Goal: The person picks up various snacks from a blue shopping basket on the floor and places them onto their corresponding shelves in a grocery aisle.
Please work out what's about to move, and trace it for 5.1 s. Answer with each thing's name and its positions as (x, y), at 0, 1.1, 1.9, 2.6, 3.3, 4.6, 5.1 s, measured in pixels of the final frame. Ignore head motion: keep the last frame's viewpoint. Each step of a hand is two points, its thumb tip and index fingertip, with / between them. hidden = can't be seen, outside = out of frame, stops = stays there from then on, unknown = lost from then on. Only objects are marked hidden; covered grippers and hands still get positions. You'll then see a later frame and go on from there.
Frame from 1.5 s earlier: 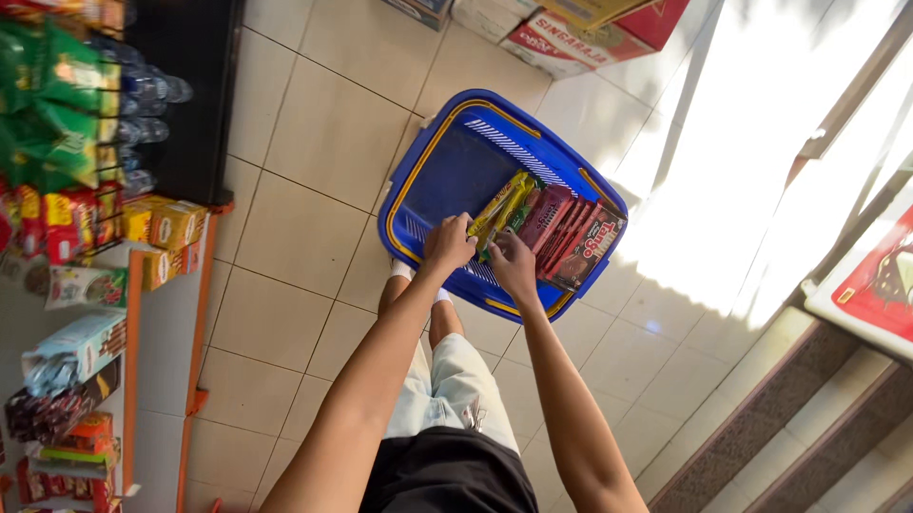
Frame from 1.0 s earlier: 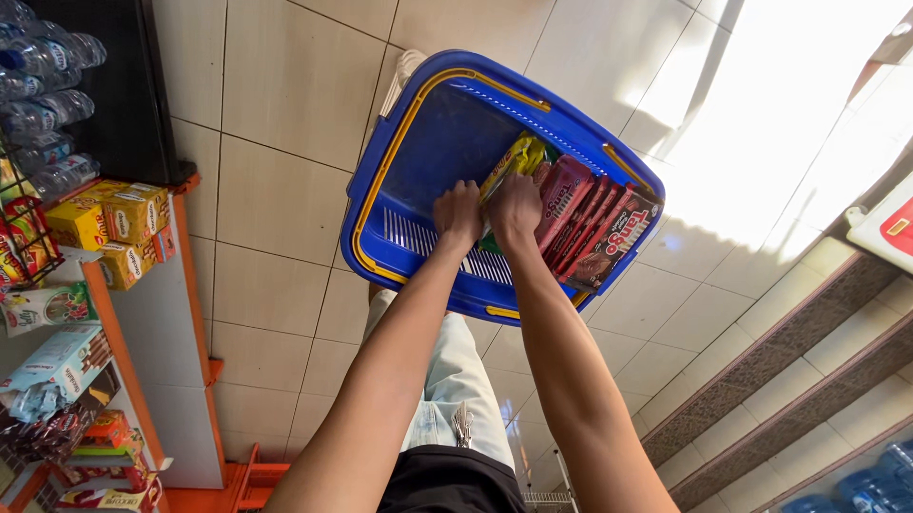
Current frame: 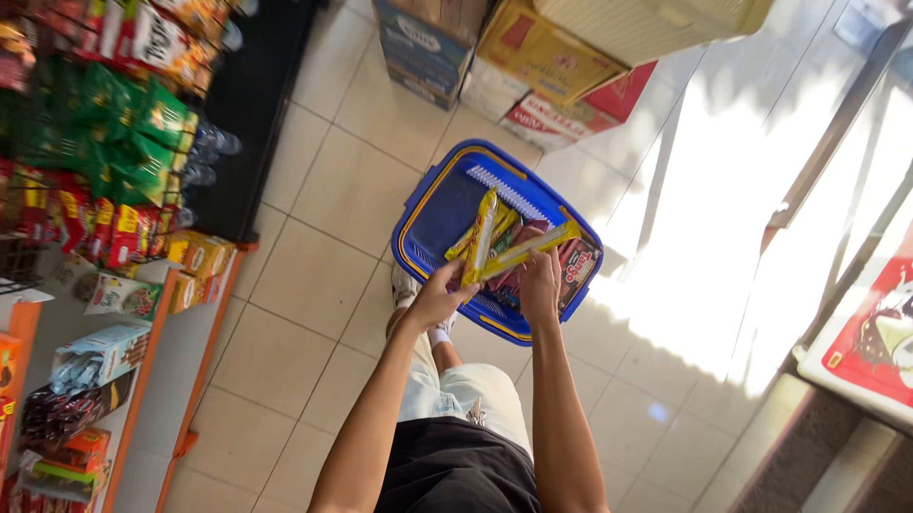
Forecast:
yellow snack stick pack: (481, 237) (333, 291) outside outside hidden hidden hidden
yellow snack stick pack: (528, 249) (405, 279) outside hidden hidden hidden hidden
left hand: (484, 285)/(476, 260) (360, 328)/(359, 310) outside outside unknown
right hand: (529, 252)/(537, 229) (412, 303)/(395, 257) outside outside unknown

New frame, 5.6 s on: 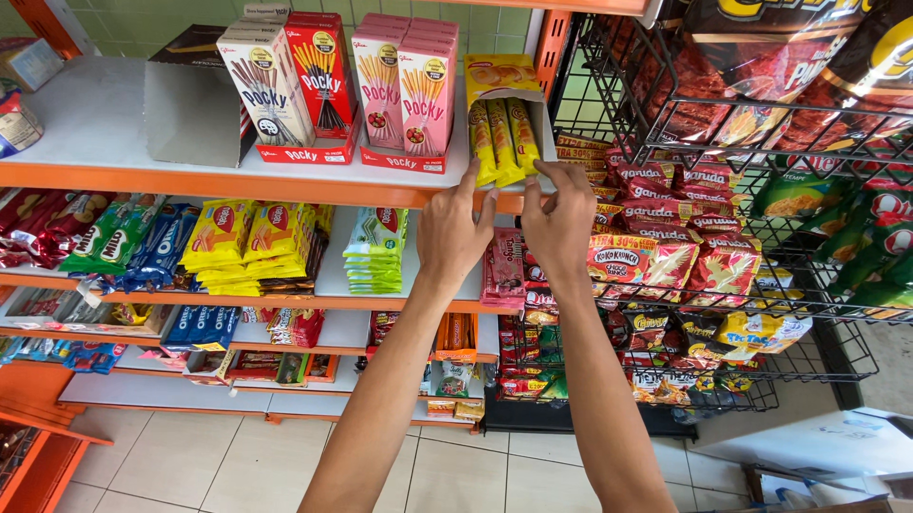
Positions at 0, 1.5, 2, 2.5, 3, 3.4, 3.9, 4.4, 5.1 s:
left hand: (493, 189)/(478, 163) outside outside outside outside outside outside outside outside
right hand: (538, 181)/(535, 163) outside outside outside outside outside outside outside outside

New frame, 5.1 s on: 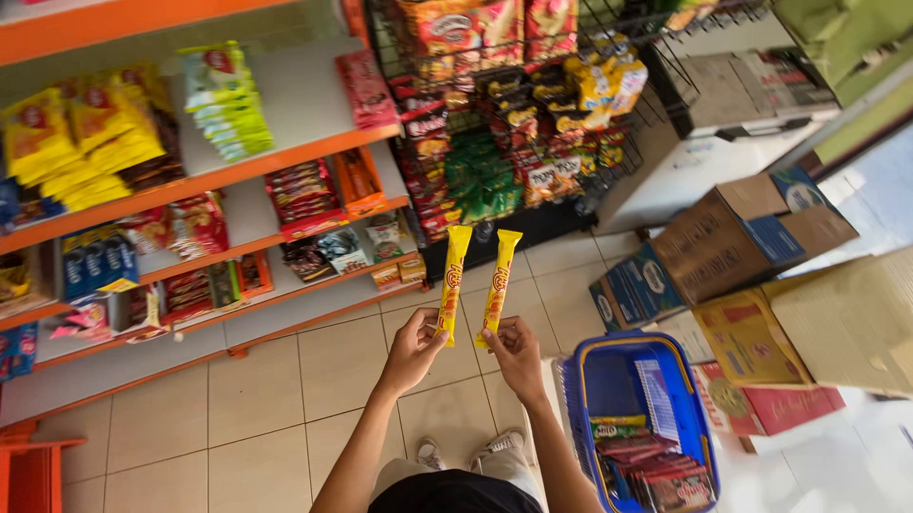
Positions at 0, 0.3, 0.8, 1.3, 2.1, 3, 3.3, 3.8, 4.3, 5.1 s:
yellow snack stick pack: (452, 285) (390, 256) (275, 98) outside outside outside stops
yellow snack stick pack: (498, 288) (441, 254) (353, 78) outside outside outside stops
left hand: (448, 334)/(447, 314) (387, 311)/(388, 289) (302, 170)/(290, 143) outside outside (342, 174)/(338, 152) (403, 263)/(407, 251) (491, 303)/(526, 310) (589, 392)/(580, 384) (605, 401)/(596, 387)
right hand: (483, 330)/(488, 325) (434, 305)/(442, 303) (370, 159)/(378, 136) outside outside (385, 160)/(411, 83) (449, 252)/(474, 191) (612, 370)/(622, 348) (660, 415)/(657, 417) (600, 407)/(619, 423)

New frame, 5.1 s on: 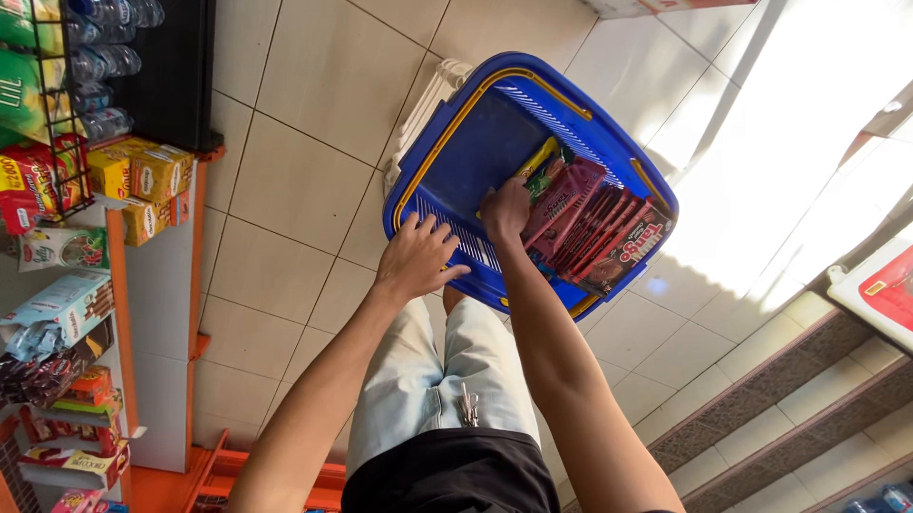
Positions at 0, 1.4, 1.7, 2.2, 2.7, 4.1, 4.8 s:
yellow snack stick pack: (535, 161) (404, 346) (245, 483) outside outside hidden hidden
left hand: (470, 268)/(453, 242) (350, 355)/(361, 337) (180, 496)/(210, 467) outside outside unknown
right hand: (489, 188)/(524, 179) (463, 330)/(464, 310) (325, 455)/(311, 415) outside outside unknown

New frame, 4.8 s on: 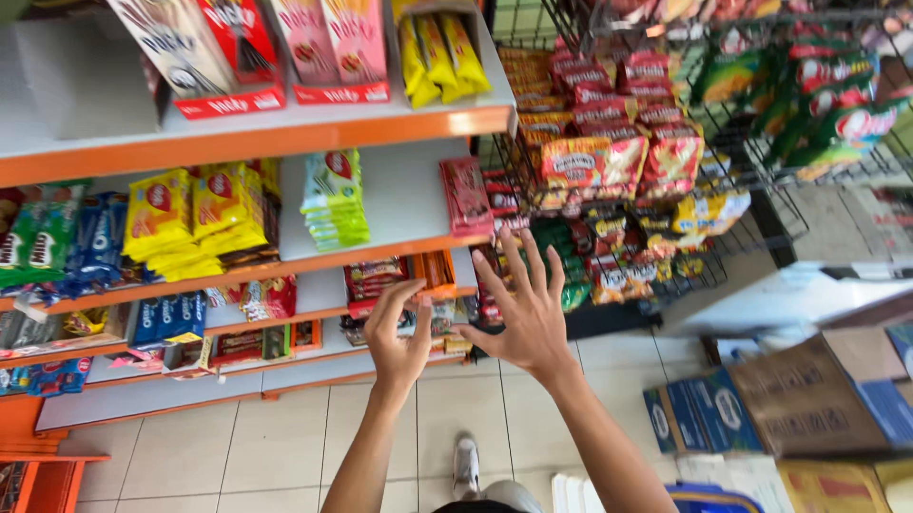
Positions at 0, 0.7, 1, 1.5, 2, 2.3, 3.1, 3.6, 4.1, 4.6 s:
pink Tango wafer pack: outside outside outside outside outside outside outside outside outside (646, 447)
left hand: (425, 298)/(426, 280) (597, 492)/(599, 481) outside outside outside outside outside outside outside (628, 460)/(627, 441)
right hand: (448, 323)/(471, 252) outside outside outside outside outside outside outside outside (685, 475)/(695, 461)

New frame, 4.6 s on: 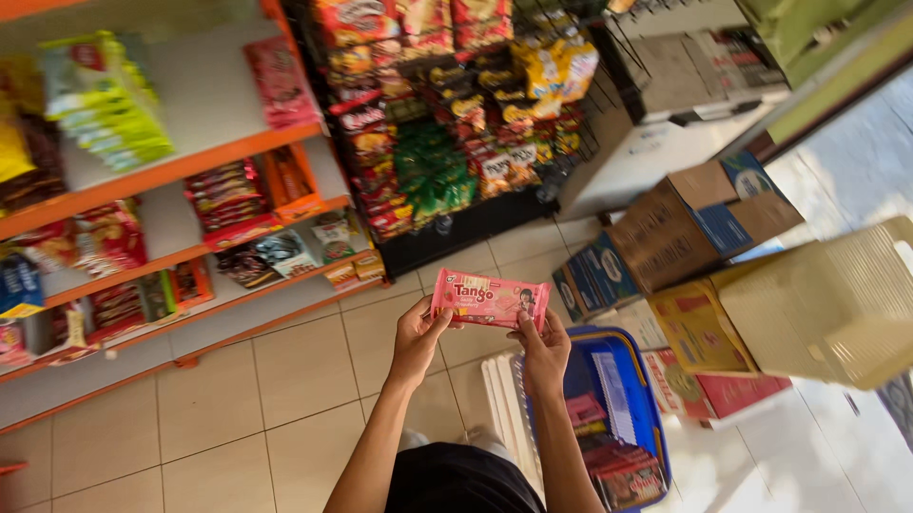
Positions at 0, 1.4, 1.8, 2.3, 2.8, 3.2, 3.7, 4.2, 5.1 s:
pink Tango wafer pack: (489, 299) (285, 246) (287, 151) (283, 93) (282, 89) (283, 78) (283, 78) hidden hidden
left hand: (453, 308)/(456, 293) (257, 267)/(225, 231) (280, 194)/(245, 153) (271, 120)/(252, 102) (274, 110)/(255, 89) (260, 140)/(245, 122) (369, 328)/(373, 317) (493, 390)/(493, 381) (550, 350)/(553, 325)
right hand: (523, 314)/(532, 300) (299, 287)/(314, 262) (309, 192)/(316, 169) (290, 129)/(308, 101) (290, 120)/(305, 95) (296, 136)/(312, 108) (448, 323)/(458, 305) (557, 432)/(577, 427) (557, 407)/(561, 422)

